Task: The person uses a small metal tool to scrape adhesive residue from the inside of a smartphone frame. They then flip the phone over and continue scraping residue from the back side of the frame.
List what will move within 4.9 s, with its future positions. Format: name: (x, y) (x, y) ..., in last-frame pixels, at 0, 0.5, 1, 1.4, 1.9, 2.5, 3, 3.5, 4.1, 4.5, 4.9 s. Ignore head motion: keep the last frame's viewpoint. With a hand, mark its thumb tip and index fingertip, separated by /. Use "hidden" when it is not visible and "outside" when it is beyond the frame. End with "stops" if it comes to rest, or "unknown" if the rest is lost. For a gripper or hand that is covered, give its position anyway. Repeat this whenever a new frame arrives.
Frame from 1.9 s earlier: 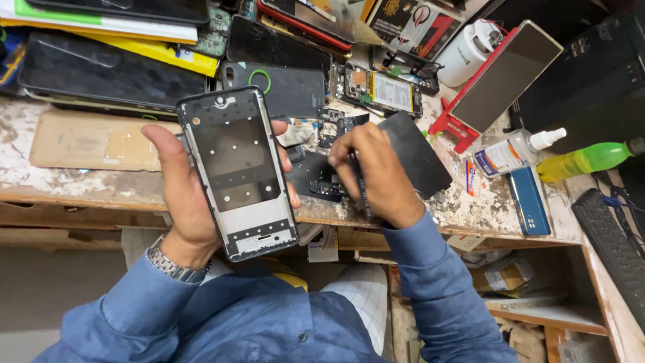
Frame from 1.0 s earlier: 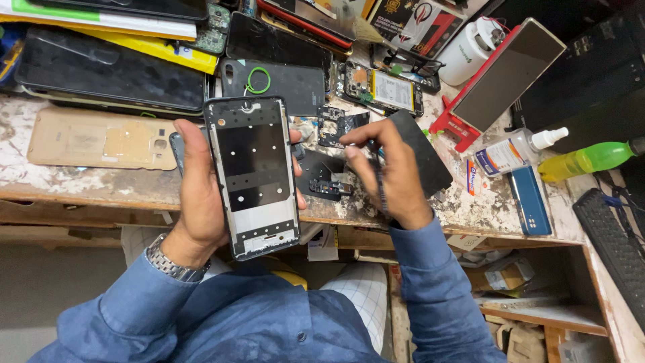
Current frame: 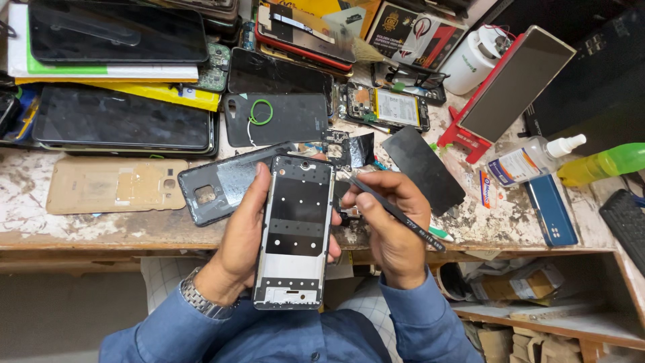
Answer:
black and silver smartphone frame: (295, 232) (298, 236) (299, 236) (298, 237) (297, 239) (291, 242) stops
black metal tweezers: (394, 211) (383, 220) (387, 210) (367, 202) (374, 191) (366, 188) (362, 181) (365, 180) (364, 177) (349, 207) (362, 186)
left hand: (257, 165)/(324, 164) (263, 167)/(328, 164) (265, 167)/(334, 177) (267, 169)/(336, 211) (270, 168)/(335, 204) (268, 161)/(335, 203) (265, 159)/(335, 198) (262, 160)/(333, 193) (267, 164)/(334, 198) stops
right hand: (363, 198)/(365, 179) (340, 198)/(345, 190) (339, 189)/(349, 182) (319, 182)/(328, 175) (318, 176)/(323, 168) (314, 190)/(318, 180) (318, 181)/(321, 172) (318, 181)/(321, 171) (314, 184)/(319, 176) (301, 219)/(304, 209) (306, 194)/(310, 186)

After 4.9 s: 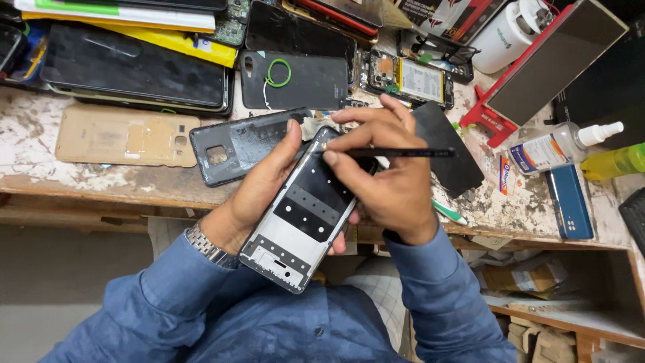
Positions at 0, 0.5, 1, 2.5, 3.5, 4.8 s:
black and silver smartphone frame: (305, 210) (306, 214) (306, 202) (277, 188) stops
black metal tweezers: (389, 152) (377, 153) (423, 186) (374, 234) (379, 229) (382, 233)
left hand: (289, 122)/(357, 168) (288, 120)/(358, 181) (165, 170)/(327, 164) (298, 200)/(309, 173) (298, 199)/(308, 176) (299, 198)/(313, 180)
right hand: (328, 157)/(333, 148) (351, 137)/(345, 128) (383, 161)/(393, 147) (342, 214)/(346, 207) (343, 209)/(347, 203) (345, 213)/(348, 203)

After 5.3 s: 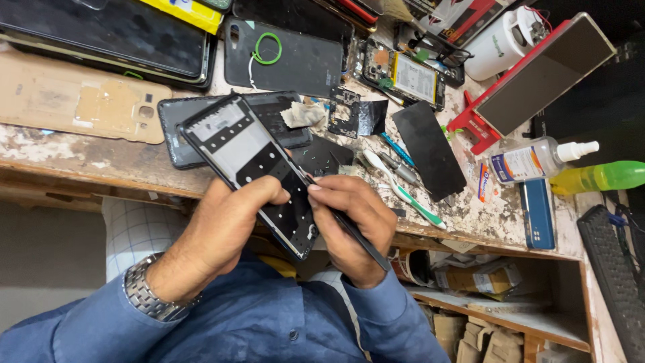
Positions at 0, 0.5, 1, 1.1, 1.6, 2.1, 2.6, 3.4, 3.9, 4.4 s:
black metal tweezers: (346, 222) (352, 221) (343, 204) (340, 210) (343, 205) (379, 179) (343, 220) (327, 228) (328, 219) (331, 222)
left hand: (275, 188)/(289, 172) (273, 188)/(290, 172) (285, 204)/(302, 166) (286, 207)/(302, 164) (288, 204)/(306, 167) (273, 199)/(294, 160) (263, 195)/(282, 158) stops
right hand: (315, 202)/(317, 191) (318, 199)/(321, 192) (315, 179)/(318, 176) (315, 182)/(320, 178) (327, 183)/(332, 182) (344, 142)/(358, 156) (322, 209)/(321, 190) (301, 205)/(305, 197) (302, 197)/(305, 187) (302, 197)/(306, 190)

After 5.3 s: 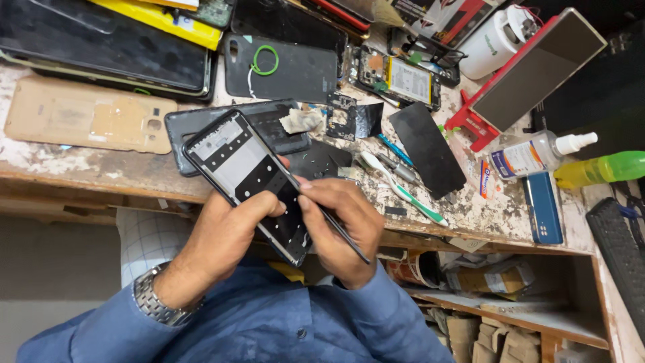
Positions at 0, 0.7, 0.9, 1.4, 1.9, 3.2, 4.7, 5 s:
black and silver smartphone frame: (253, 189) (271, 199) (270, 198) (267, 191) (263, 186) (291, 239) (291, 197) (298, 204)
black metal tweezers: (332, 221) (374, 181) (378, 181) (390, 182) (391, 196) (362, 221) (410, 199) (377, 211)
left hand: (272, 203)/(285, 170) (284, 227)/(312, 157) (286, 227)/(316, 157) (285, 218)/(315, 154) (279, 209)/(295, 142) (307, 260)/(314, 209) (303, 219)/(322, 162) (307, 224)/(323, 164)
right hand: (306, 200)/(309, 191) (369, 171)/(354, 165) (375, 170)/(356, 169) (388, 168)/(371, 170) (356, 184)/(357, 171) (318, 208)/(335, 207) (370, 177)/(394, 171) (335, 189)/(353, 182)

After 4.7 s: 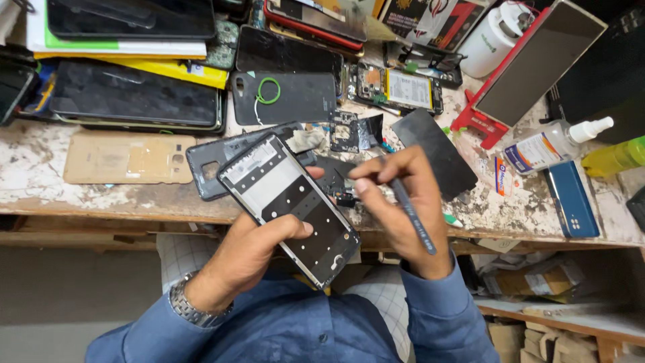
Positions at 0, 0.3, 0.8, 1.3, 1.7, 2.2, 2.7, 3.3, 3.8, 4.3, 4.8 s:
black and silver smartphone frame: (289, 211) (296, 217) (297, 226) (303, 240) (300, 241) (305, 254) (303, 257) (297, 251) (290, 253) (288, 245) (271, 197)
black metal tweezers: (405, 202) (373, 216) (370, 212) (376, 196) (406, 186) (382, 189) (380, 185) (376, 191) (385, 189) (400, 189) (395, 219)
left hand: (301, 230)/(318, 175) (306, 235)/(318, 176) (304, 247)/(314, 182) (305, 259)/(324, 229) (299, 258)/(332, 197) (302, 228)/(343, 217) (272, 188)/(354, 235) (264, 179)/(344, 230) (259, 179)/(339, 211) (252, 177)/(342, 204) (292, 211)/(281, 161)
right hand: (364, 184)/(386, 176) (330, 199)/(346, 191) (324, 195)/(341, 187) (334, 163)/(351, 162) (368, 163)/(366, 154) (341, 171)/(346, 157) (312, 176)/(341, 170) (327, 177)/(339, 168) (342, 184)/(351, 171) (353, 184)/(363, 172) (359, 194)/(371, 182)

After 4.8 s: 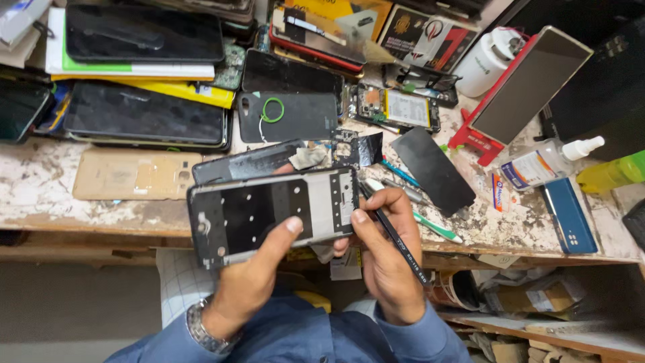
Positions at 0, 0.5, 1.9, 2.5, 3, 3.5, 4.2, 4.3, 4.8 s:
black and silver smartphone frame: (274, 216) (282, 219) (295, 232) (332, 223) (361, 185) (363, 173) stops
black metal tweezers: (394, 237) (402, 223) (366, 241) (391, 269) (402, 240) (392, 218) (390, 214) (391, 214) (405, 229)
dark phone panel: (252, 169) (252, 169) (252, 169) (252, 169) (255, 179) (263, 179) (235, 161) (227, 157) (247, 191)
left hand: (295, 230)/(283, 181) (295, 236)/(303, 199) (308, 257)/(315, 232) (312, 288)/(306, 220) (248, 220)/(225, 154) (249, 216)/(228, 156) (217, 179)/(209, 147) (207, 178)/(198, 148) (215, 215)/(218, 182)
right hand: (358, 212)/(370, 201) (353, 205)/(366, 197) (325, 216)/(343, 211) (339, 270)/(370, 227) (355, 219)/(397, 200) (354, 204)/(396, 187) (356, 199)/(393, 181) (357, 199)/(393, 179) (376, 188)/(394, 177)

